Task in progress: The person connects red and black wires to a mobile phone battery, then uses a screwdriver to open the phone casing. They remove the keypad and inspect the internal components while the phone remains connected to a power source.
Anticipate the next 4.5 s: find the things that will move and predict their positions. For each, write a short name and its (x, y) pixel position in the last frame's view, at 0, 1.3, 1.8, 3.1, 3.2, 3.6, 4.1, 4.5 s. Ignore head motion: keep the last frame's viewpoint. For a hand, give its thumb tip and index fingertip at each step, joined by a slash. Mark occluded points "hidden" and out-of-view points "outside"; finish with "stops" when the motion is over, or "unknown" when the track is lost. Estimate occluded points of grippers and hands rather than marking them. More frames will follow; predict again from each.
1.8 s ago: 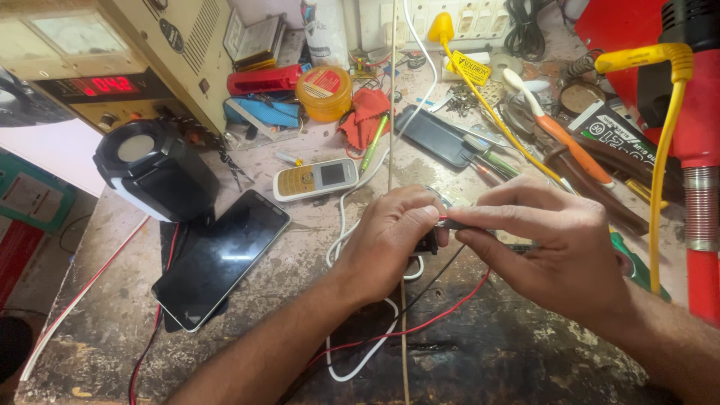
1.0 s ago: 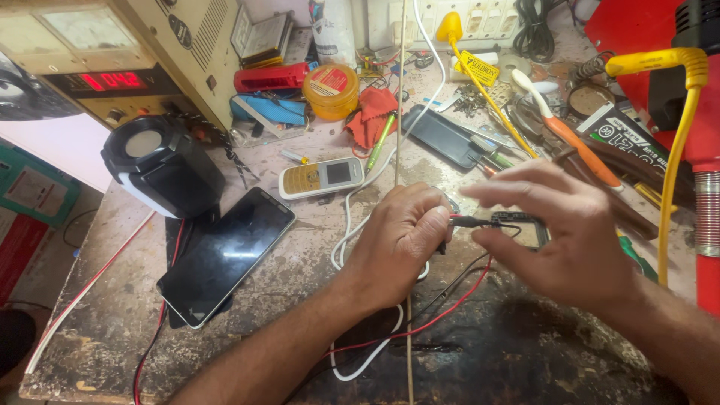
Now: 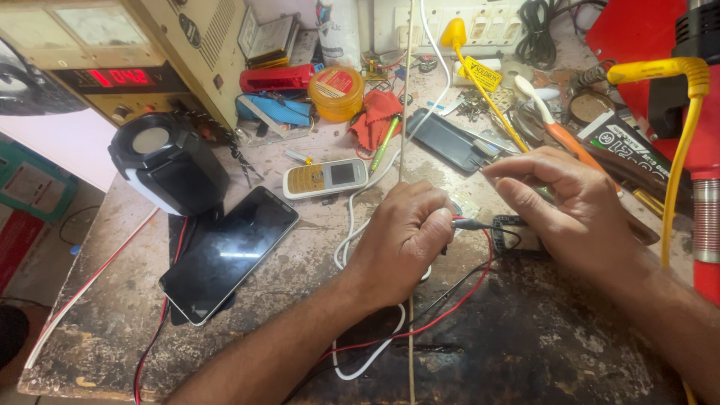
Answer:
left hand: (445, 219)/(440, 233) (449, 216)/(445, 226) (441, 216)/(436, 227) (456, 247)/(456, 222) (456, 247)/(456, 225) (458, 247)/(459, 224) (459, 250)/(462, 221) (461, 247)/(467, 222)
right hand: (505, 188)/(494, 175) (505, 196)/(490, 197) (497, 219)/(479, 200) (482, 242)/(472, 223) (483, 243)/(474, 227) (484, 235)/(474, 224) (483, 236)/(478, 226) (489, 238)/(482, 227)

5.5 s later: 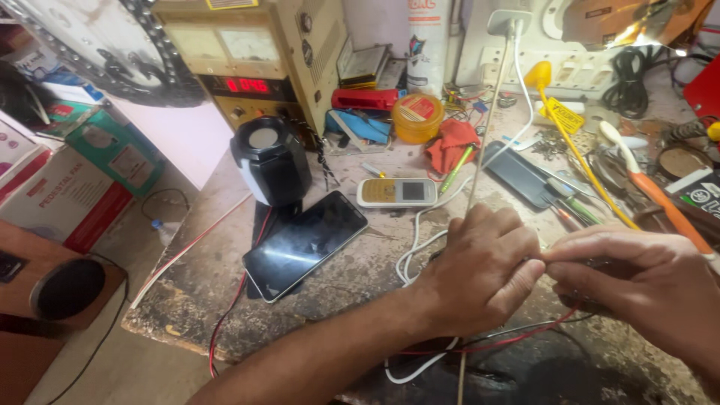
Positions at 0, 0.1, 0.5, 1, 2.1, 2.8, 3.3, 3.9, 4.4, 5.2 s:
small black phone battery: hidden hidden hidden hidden hidden (529, 280) (530, 285) (529, 295) (529, 297) (523, 288)
black wire with clip: (550, 265) (551, 264) (556, 262) (551, 258) (550, 259) (556, 258) (559, 264) (561, 276) (562, 278) (555, 269)
red wire: (546, 327) (545, 326) (544, 315) (545, 308) (532, 314) (559, 302) (555, 304) (549, 299) (540, 289) (542, 300)
left hand: (541, 270)/(536, 262) (539, 272)/(534, 264) (538, 269)/(527, 263) (537, 265)/(526, 262) (535, 264)/(531, 255) (537, 258)/(528, 263) (541, 262)/(526, 266) (545, 272)/(531, 274) (545, 275)/(533, 278) (538, 266)/(524, 272)
right hand: (568, 276)/(562, 263) (564, 272)/(557, 259) (579, 252)/(569, 239) (572, 253)/(561, 242) (570, 249)/(555, 243) (587, 234)/(557, 240) (575, 259)/(566, 269) (568, 262)/(559, 256) (563, 262)/(562, 245) (579, 245)/(565, 245)

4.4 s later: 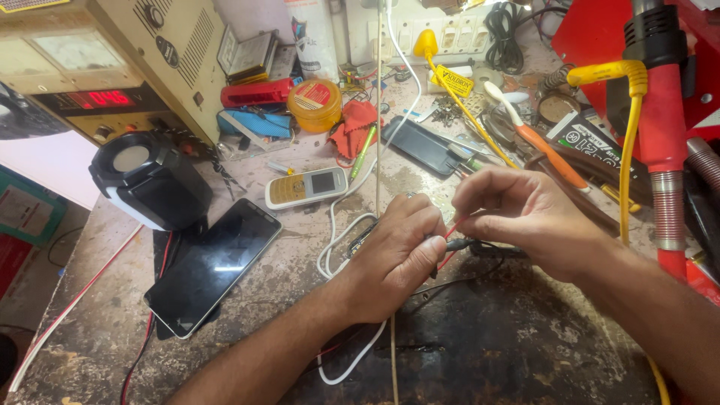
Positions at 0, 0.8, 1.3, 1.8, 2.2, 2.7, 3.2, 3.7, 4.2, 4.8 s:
black wire with clip: (459, 244) (453, 237) (455, 235) (454, 236) (452, 240) (453, 240) (449, 239) (444, 240) (448, 239) (457, 238)
red wire: (450, 256) (453, 267) (453, 269) (450, 278) (455, 275) (462, 272) (460, 280) (456, 280) (454, 281) (463, 277)
right hand: (465, 227)/(462, 211) (474, 208)/(464, 211) (465, 217)/(452, 221) (464, 221)/(454, 222) (459, 225)/(449, 225) (457, 224)/(445, 223) (456, 227)/(458, 227) (457, 231)/(457, 229) (457, 230)/(455, 230) (468, 192)/(471, 195)

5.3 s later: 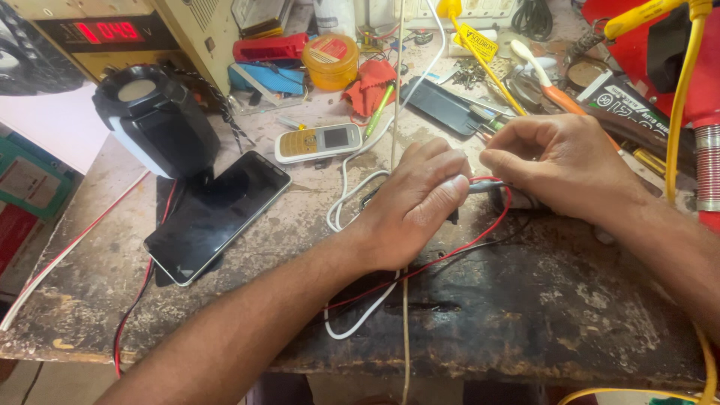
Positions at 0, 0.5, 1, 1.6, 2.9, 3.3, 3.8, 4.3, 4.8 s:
bunch of small screwdrivers and tweezers: (488, 121) (488, 121) (488, 121) (488, 121) (488, 121) (488, 121) (523, 140) (551, 78) (541, 82)
right hand: (489, 160)/(490, 157) (489, 163)/(491, 159) (486, 167)/(485, 161) (484, 170)/(483, 164) (529, 148)/(547, 134) (536, 184)/(536, 135) (527, 160)/(535, 144) (555, 87)/(572, 59) (541, 97)/(556, 94)

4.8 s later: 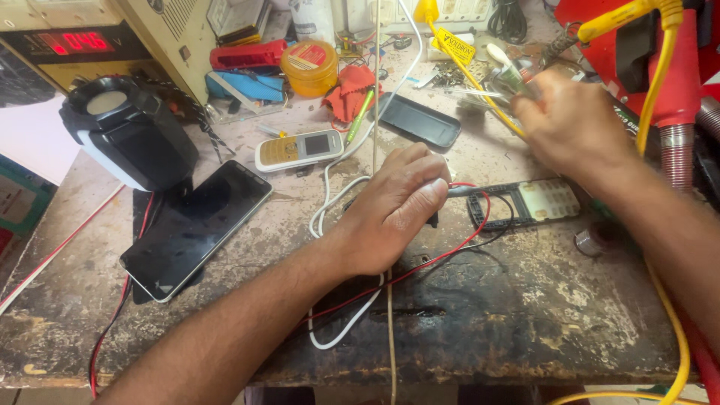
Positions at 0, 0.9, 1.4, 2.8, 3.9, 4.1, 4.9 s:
bunch of small screwdrivers and tweezers: (513, 85) (564, 67) (577, 66) (510, 98) (572, 141) (581, 157) (611, 58)
green-handled screwdriver: (619, 234) (619, 234) (619, 234) (619, 234) (619, 234) (619, 234) (573, 154)
right hand: (516, 100)/(530, 97) (540, 66)/(560, 77) (555, 80)/(587, 74) (506, 122)/(516, 109) (569, 181)/(593, 155) (586, 204)/(615, 184) (592, 88)/(583, 99)

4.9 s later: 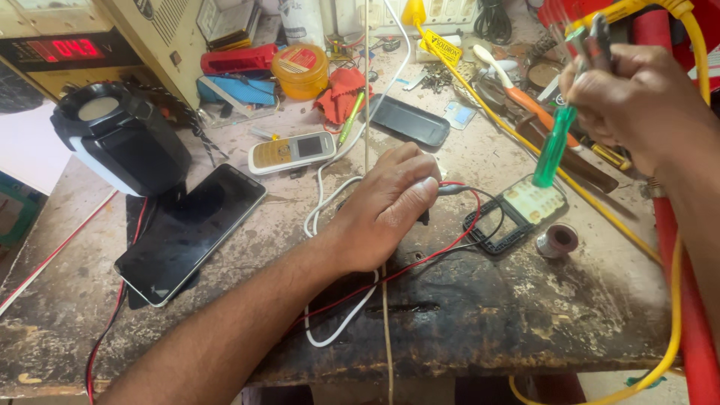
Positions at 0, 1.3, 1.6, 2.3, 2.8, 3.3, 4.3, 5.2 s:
bunch of small screwdrivers and tweezers: (587, 56) (520, 127) (531, 113) (516, 122) (516, 125) stops
green-handled screwdriver: (554, 149) hidden (567, 193) stops
right hand: (572, 85)/(564, 96) (524, 150)/(532, 120) (527, 134)/(559, 119) (505, 153)/(536, 104) (504, 154)/(527, 106) (506, 158)/(528, 106) (506, 157)/(524, 94) (506, 158)/(521, 90)

